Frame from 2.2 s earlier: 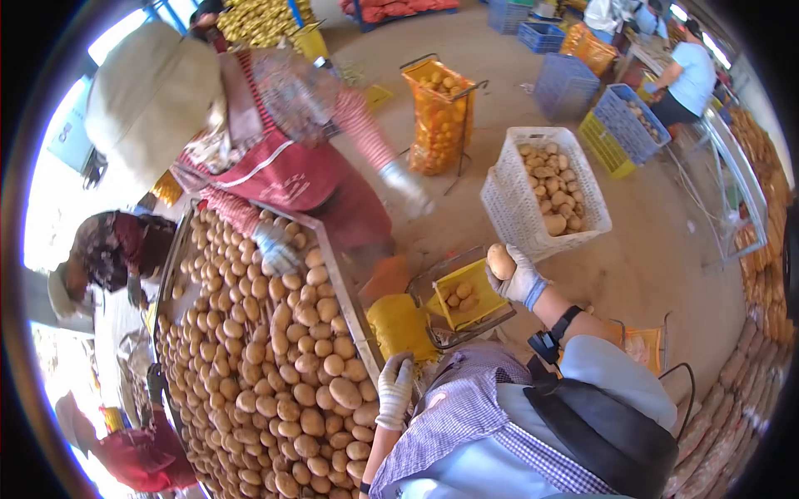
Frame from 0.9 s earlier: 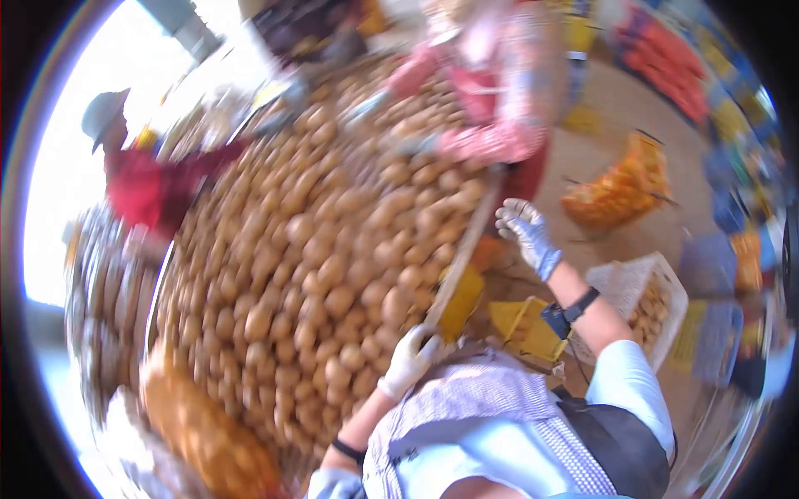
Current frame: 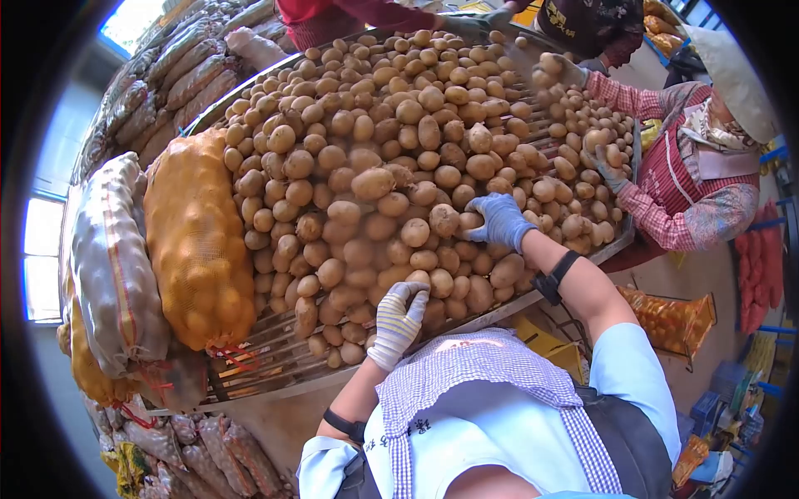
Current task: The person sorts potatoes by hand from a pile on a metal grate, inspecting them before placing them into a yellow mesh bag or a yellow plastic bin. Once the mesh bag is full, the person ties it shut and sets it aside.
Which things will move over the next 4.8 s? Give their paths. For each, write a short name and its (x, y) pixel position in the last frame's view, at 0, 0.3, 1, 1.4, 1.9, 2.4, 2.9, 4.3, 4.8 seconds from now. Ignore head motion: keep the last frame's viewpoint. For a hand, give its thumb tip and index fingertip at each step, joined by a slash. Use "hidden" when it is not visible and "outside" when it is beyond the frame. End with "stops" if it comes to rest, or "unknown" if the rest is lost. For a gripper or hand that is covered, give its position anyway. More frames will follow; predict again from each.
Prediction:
large tan potato: (472, 223) (488, 236) (567, 333) (567, 361) (601, 378) hidden hidden hidden hidden
left hand: (424, 295)/(425, 288) (456, 282)/(450, 259) (571, 327)/(572, 308) (585, 330)/(585, 337) (543, 319)/(542, 321) (562, 315)/(561, 315) (519, 294)/(521, 293) unknown
right hand: (469, 231)/(473, 208) (496, 214)/(484, 220) (585, 317)/(556, 321) (592, 353)/(570, 342) (616, 377)/(603, 368) (693, 333)/(688, 333) (554, 280)/(559, 262) (513, 184)/(518, 168) (497, 172)/(492, 175)

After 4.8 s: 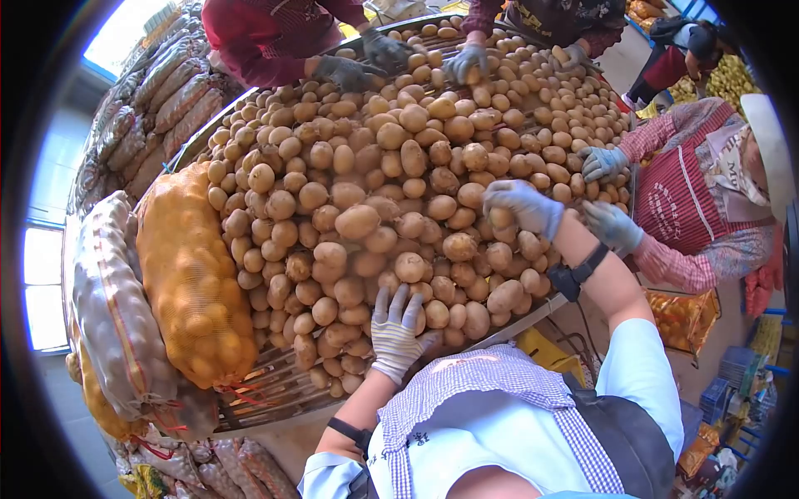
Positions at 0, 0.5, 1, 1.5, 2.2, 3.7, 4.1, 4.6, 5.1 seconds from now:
small brown potato: hidden hidden (457, 223) (455, 226) (625, 413) hidden hidden hidden hidden
large pale potato: hidden hidden hidden hidden hidden (513, 273) (513, 273) (489, 287) (504, 341)
left hand: (437, 333)/(419, 295) (434, 336)/(420, 297) (436, 337)/(420, 298) (439, 334)/(418, 298) (444, 331)/(432, 296) (492, 243)/(493, 204) (440, 247)/(442, 227) (448, 318)/(450, 303) (482, 349)/(480, 312)
right hand: (485, 200)/(481, 202) (469, 228)/(453, 214) (477, 237)/(469, 207) (450, 233)/(456, 213) (640, 419)/(634, 407) (515, 245)/(519, 205) (519, 278)/(535, 259) (480, 304)/(497, 259) (496, 371)/(506, 305)

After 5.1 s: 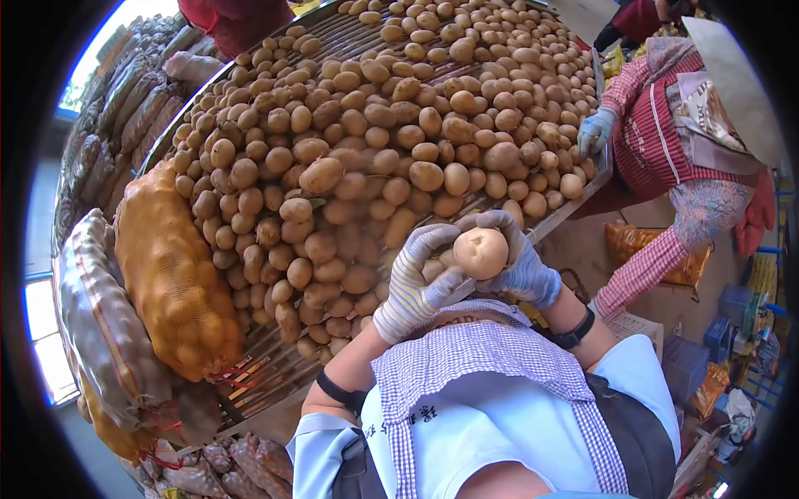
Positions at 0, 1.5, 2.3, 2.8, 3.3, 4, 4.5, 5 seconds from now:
large pale potato: (481, 253) (580, 317) hidden hidden hidden hidden hidden hidden
oval golden potato: (457, 178) hidden (458, 179) (511, 205) (538, 230) (513, 242) (552, 293) (569, 349)
long narrow potato: (399, 227) (399, 227) (399, 227) (405, 227) (410, 227) (418, 253) (461, 279) (521, 300)
smooth oval potato: hidden hidden hidden hidden (515, 215) (486, 226) (510, 279) (558, 300)
left hand: (460, 271)/(453, 233) (564, 270)/(559, 279) (432, 252)/(436, 255) (419, 227)/(411, 202) (423, 239)/(398, 217) (394, 225)/(433, 219) (469, 271)/(491, 241) (558, 307)/(558, 279)
right hand: (480, 292)/(478, 220) (597, 312)/(563, 301) (454, 200)/(461, 158) (531, 186)/(504, 188) (529, 214)/(528, 211) (492, 240)/(492, 212) (523, 252)/(489, 272) (573, 316)/(566, 304)

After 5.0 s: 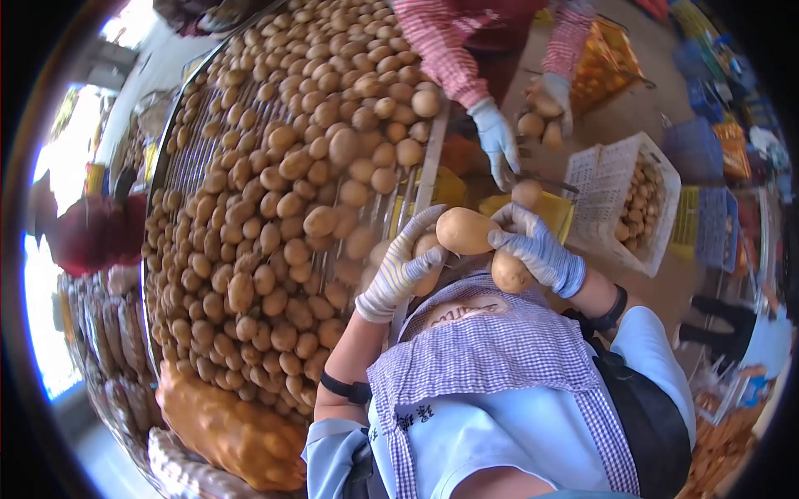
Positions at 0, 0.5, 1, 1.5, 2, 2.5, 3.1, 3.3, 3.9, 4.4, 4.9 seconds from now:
oval golden potato: (511, 271) (569, 259) (549, 230) (509, 250) (575, 203) hidden hidden hidden hidden hidden hidden
long narrow potato: (426, 264) (526, 239) hidden hidden hidden hidden hidden hidden hidden hidden hidden
smooth oval potato: (467, 231) (558, 222) hidden hidden hidden hidden hidden hidden hidden hidden hidden
large oblong potato: hidden hidden hidden hidden hidden hidden (318, 223) (318, 223) (322, 212) (286, 271) (313, 327)
round tan potato: hidden hidden hidden hidden hidden hidden hidden (342, 204) (370, 156) (349, 214) (389, 228)
left hand: (446, 253)/(448, 213) (540, 206)/(538, 206) (558, 257)/(542, 207) (531, 266)/(519, 224) (501, 221)/(505, 216) (453, 213)/(454, 207) (355, 299)/(357, 290) (341, 299)/(341, 290) (347, 209)/(344, 206) (294, 295)/(291, 236) (283, 319)/(307, 300)
right hand: (490, 235)/(482, 224) (573, 231)/(568, 221) (569, 205)/(548, 204) (525, 224)/(505, 225) (588, 182)/(575, 183) (541, 99)/(538, 97) (354, 202)/(331, 195) (351, 216)/(327, 203) (364, 168)/(368, 159) (355, 213)/(352, 198) (355, 228)/(332, 220)

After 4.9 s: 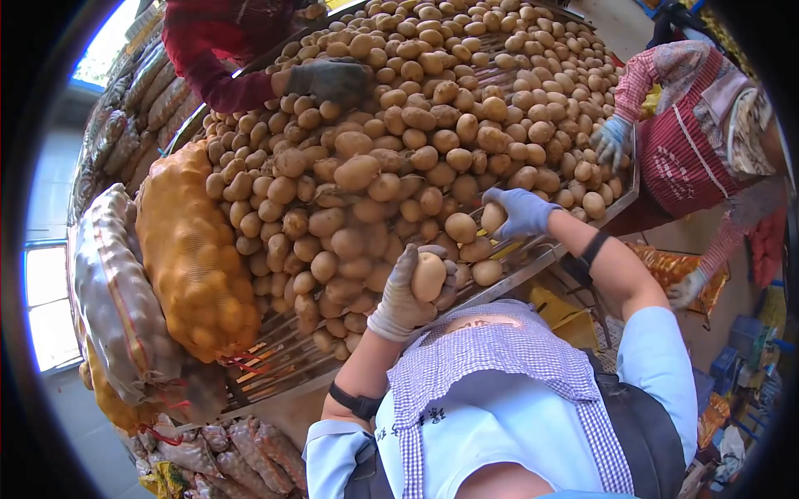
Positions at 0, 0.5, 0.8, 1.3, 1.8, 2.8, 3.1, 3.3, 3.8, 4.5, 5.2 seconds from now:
large oblong potato: (427, 276) (532, 313) (580, 330) (596, 347) hidden hidden hidden hidden hidden hidden hidden
round tan potato: (531, 262) (582, 336) (591, 371) (592, 384) hidden hidden hidden hidden hidden hidden hidden
round pale potato: (493, 217) (579, 299) (589, 343) (604, 360) (606, 348) (609, 396) hidden hidden hidden hidden hidden
left hand: (410, 244)/(441, 250) (556, 294)/(556, 277) (592, 356)/(592, 324) (619, 323)/(608, 341) (604, 371)/(620, 339) (569, 324)/(571, 320) (564, 313)/(565, 306) (524, 293)/(527, 283) (377, 272)/(331, 250) (462, 188)/(423, 139) (370, 186)/(366, 176)
right hand: (499, 232)/(484, 207) (603, 276)/(551, 303) (616, 337)/(572, 331) (615, 363)/(599, 353) (594, 369)/(606, 328) (607, 400)/(604, 395) (622, 340)/(620, 336) (570, 268)/(575, 252) (380, 264)/(349, 226) (439, 157)/(421, 131) (438, 177)/(432, 153)

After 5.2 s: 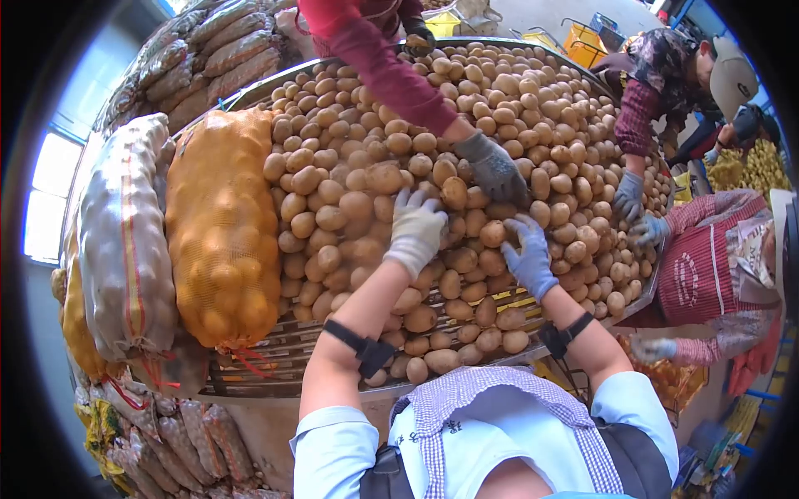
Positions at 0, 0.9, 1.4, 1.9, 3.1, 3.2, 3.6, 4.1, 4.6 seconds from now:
round rough-skinned potato: hidden hidden hidden (542, 251) (595, 476) (605, 476) (617, 420) (580, 405) (585, 402)
elongated tan potato: hidden (415, 238) (415, 238) (406, 240) (612, 467) hidden hidden hidden hidden
left hand: (445, 235)/(444, 224) (495, 340)/(499, 324) (469, 349)/(473, 334) (425, 274)/(423, 251) (554, 391)/(560, 379) (557, 395)/(563, 382) (573, 412)/(587, 389) (574, 408)/(570, 382) (581, 399)/(573, 390)
right hand: (506, 247)/(509, 224) (636, 441)/(633, 433) (540, 231)/(528, 208) (551, 230)/(536, 234) (612, 475)/(609, 465) (618, 481)/(616, 470) (621, 435)/(633, 404) (585, 427)/(598, 387) (591, 416)/(596, 386)

